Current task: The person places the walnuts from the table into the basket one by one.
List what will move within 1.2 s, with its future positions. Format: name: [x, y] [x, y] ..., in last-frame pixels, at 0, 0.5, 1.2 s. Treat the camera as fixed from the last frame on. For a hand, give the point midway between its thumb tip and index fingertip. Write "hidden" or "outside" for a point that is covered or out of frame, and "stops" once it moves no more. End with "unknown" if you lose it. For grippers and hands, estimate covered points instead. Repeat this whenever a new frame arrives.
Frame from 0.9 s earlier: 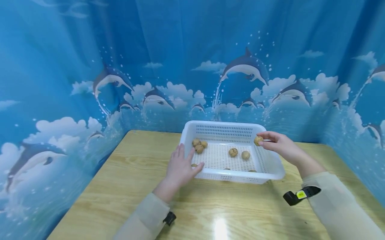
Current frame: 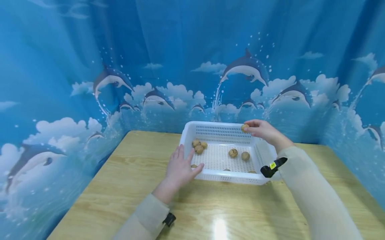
light brown walnut: [245, 128] [237, 129] [233, 145]

